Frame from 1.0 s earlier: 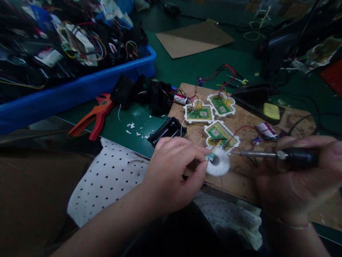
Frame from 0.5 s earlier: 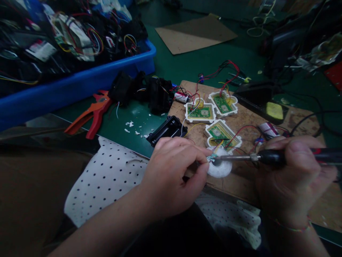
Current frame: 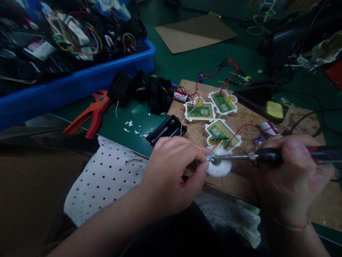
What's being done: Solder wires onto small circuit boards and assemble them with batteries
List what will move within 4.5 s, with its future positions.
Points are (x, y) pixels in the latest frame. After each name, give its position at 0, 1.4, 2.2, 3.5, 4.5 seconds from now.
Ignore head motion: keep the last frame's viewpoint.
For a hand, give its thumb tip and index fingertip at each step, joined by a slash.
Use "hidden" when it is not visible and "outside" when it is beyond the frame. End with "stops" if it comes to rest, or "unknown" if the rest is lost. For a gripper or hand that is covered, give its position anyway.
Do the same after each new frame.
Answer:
black and red soldering iron: hidden (292, 137) (265, 149) (267, 149) (256, 150)
left hand: (203, 163)/(205, 166) (203, 163)/(204, 168) (214, 145)/(215, 140) (203, 157)/(205, 158) (205, 162)/(208, 163)

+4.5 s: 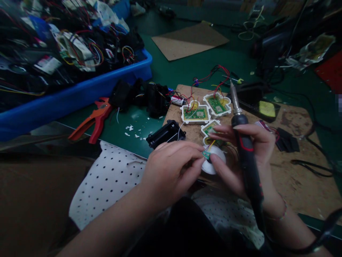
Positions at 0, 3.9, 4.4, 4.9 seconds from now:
black and red soldering iron: (244, 146) (273, 137) (242, 146) (250, 144)
left hand: (200, 161)/(203, 161) (199, 158)/(200, 162) (198, 158)/(200, 162) (197, 118)/(196, 110)
right hand: (211, 162)/(236, 129) (287, 142)/(273, 131) (210, 156)/(226, 123) (210, 156)/(239, 118)

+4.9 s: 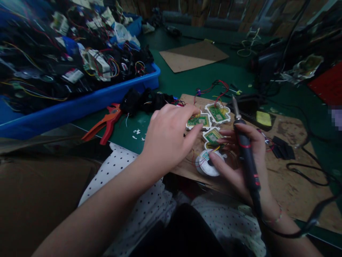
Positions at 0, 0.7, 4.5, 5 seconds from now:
black and red soldering iron: (245, 148) (245, 149) (273, 163) (315, 120)
left hand: (199, 125)/(199, 118) (202, 128)/(203, 129) (200, 161)/(198, 163) (200, 161)/(197, 164)
right hand: (211, 159)/(236, 126) (211, 159)/(237, 128) (301, 155)/(283, 161) unknown

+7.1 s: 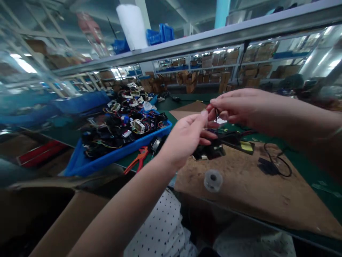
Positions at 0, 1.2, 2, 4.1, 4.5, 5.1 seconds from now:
white-framed circuit board with wires: (206, 153) (206, 153) (194, 161) hidden (188, 178) (189, 177)
tiny green circuit board: hidden hidden hidden (318, 182) (268, 174) (208, 178)
right hand: (210, 100)/(214, 109) (225, 155)/(224, 151) (228, 155)/(228, 150) (323, 183)/(325, 180) (268, 174)/(269, 171) (208, 177)/(208, 177)

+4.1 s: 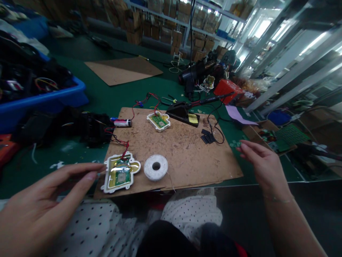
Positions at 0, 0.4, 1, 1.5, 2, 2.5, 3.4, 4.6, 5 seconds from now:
white-framed circuit board with wires: hidden (119, 173) (112, 175) (110, 175) (112, 177) (124, 181) stops
tiny green circuit board: (237, 145) (212, 148) (148, 171) (146, 170) (149, 170) stops
right hand: (242, 146)/(241, 142) (213, 150)/(212, 145) (146, 173)/(147, 169) (146, 172)/(146, 168) (156, 161)/(157, 154) (174, 149)/(177, 145) stops

